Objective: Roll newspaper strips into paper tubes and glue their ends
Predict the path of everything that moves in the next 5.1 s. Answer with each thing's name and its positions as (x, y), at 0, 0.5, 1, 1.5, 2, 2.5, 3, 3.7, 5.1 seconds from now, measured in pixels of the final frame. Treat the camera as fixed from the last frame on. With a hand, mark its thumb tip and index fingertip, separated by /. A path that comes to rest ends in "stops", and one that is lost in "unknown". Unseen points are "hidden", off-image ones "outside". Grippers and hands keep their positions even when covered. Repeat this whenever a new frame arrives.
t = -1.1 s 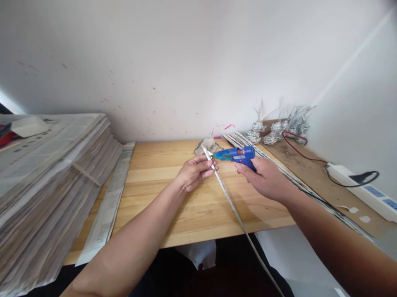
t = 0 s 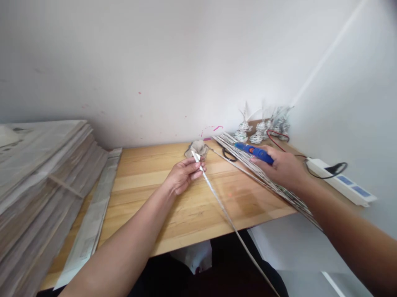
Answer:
blue hot glue gun: (256, 153) (284, 159) (281, 163) (283, 166) stops
rolled newspaper tube: (228, 218) (230, 220) (230, 219) (226, 213) (235, 214) (233, 211) (235, 215) (229, 214) (236, 209)
left hand: (201, 164)/(202, 158) (200, 165)/(201, 159) (200, 165)/(201, 159) (199, 163)/(201, 158) (197, 160)/(199, 156) (196, 160)/(197, 157) (193, 158)/(196, 158) (193, 156)/(191, 158) (190, 154)/(189, 157)
right hand: (254, 158)/(254, 150) (287, 163)/(286, 154) (286, 169)/(282, 159) (213, 178)/(220, 175) (202, 175)/(207, 183) (203, 171)/(199, 180) (203, 176)/(202, 183) (202, 172)/(201, 185) (213, 183)/(210, 193)

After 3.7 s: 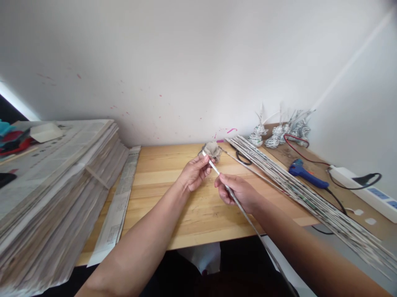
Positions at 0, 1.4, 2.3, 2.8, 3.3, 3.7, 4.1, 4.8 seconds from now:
rolled newspaper tube: (247, 217) (253, 213) (292, 193) (292, 193) (289, 191) (297, 186) (301, 186) hidden
left hand: (210, 157)/(208, 159) (206, 155)/(205, 158) (198, 155)/(200, 154) (200, 156)/(202, 155) (200, 156)/(202, 155) (202, 156)/(202, 156) (202, 156)/(202, 155) (196, 150)/(199, 160)
right hand: (220, 173)/(218, 186) (230, 185)/(226, 195) (255, 172)/(256, 172) (254, 169)/(253, 171) (253, 168)/(253, 171) (261, 162)/(262, 165) (264, 161)/(265, 163) (211, 169)/(216, 175)

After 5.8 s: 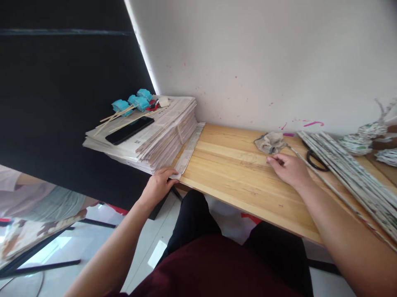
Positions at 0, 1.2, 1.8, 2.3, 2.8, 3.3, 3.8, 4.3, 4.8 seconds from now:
newspaper strip: (188, 152) (234, 161) (252, 193) (256, 199) (262, 197) (258, 199) (264, 199) (264, 195) (264, 191)
left hand: (178, 181)/(180, 174) (243, 193)/(243, 193) (256, 180)/(245, 167) (261, 199)/(265, 199) (264, 214)/(274, 212) (258, 217)/(256, 187) (251, 221)/(262, 207) (266, 210)/(266, 199) (275, 174)/(266, 169)
right hand: (268, 159)/(270, 164) (268, 158)/(271, 164) (265, 159)/(268, 167) (265, 159)/(265, 158) (262, 165)/(265, 163) (260, 166)/(264, 166) (260, 166)/(264, 166) (263, 170)/(270, 164) (269, 160)/(272, 154)

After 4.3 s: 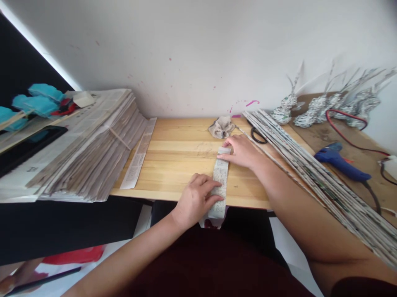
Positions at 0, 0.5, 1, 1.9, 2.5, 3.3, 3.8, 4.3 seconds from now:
newspaper strip: (220, 183) (218, 179) (218, 178) (215, 178) (215, 178) (214, 178) (225, 212) hidden
left hand: (223, 197)/(222, 186) (226, 159)/(220, 155) (226, 153)/(223, 156) (220, 144)/(218, 148) (221, 144)/(218, 148) (221, 143)/(215, 144) (220, 205)/(215, 204) (208, 236)/(209, 219)
right hand: (218, 156)/(223, 149) (219, 146)/(221, 139) (227, 132)/(225, 143) (227, 134)/(223, 140) (226, 137)/(225, 142) (223, 138)/(225, 141) stops

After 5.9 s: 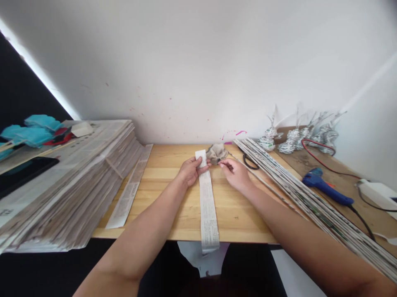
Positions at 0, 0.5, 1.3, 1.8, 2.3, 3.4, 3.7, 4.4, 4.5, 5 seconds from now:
left hand: (203, 157)/(205, 157) (206, 156)/(209, 157) (210, 158)/(212, 159) (214, 160)/(215, 162) (217, 163)/(215, 163) (217, 162)/(217, 165) (215, 161)/(216, 164) (216, 162)/(217, 167) (215, 161)/(216, 166) (215, 160)/(212, 160)
right hand: (221, 164)/(219, 164) (216, 157)/(215, 157) (213, 151)/(215, 159) (215, 158)/(214, 165) (214, 159)/(212, 164) (214, 160)/(214, 163) (216, 157)/(214, 159) (215, 159)/(216, 163) stops

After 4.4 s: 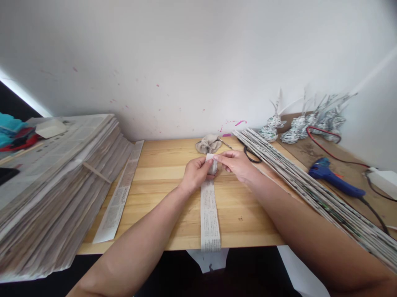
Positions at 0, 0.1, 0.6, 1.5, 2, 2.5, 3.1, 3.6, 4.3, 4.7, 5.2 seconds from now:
left hand: (216, 158)/(216, 164) (215, 158)/(215, 163) (215, 157)/(210, 156) (217, 163)/(213, 156) (216, 163)/(213, 154) (216, 164)/(214, 154) (221, 166)/(217, 166) (221, 166)/(219, 167) (224, 168)/(221, 169) (222, 166)/(220, 168) (224, 169)/(221, 169)

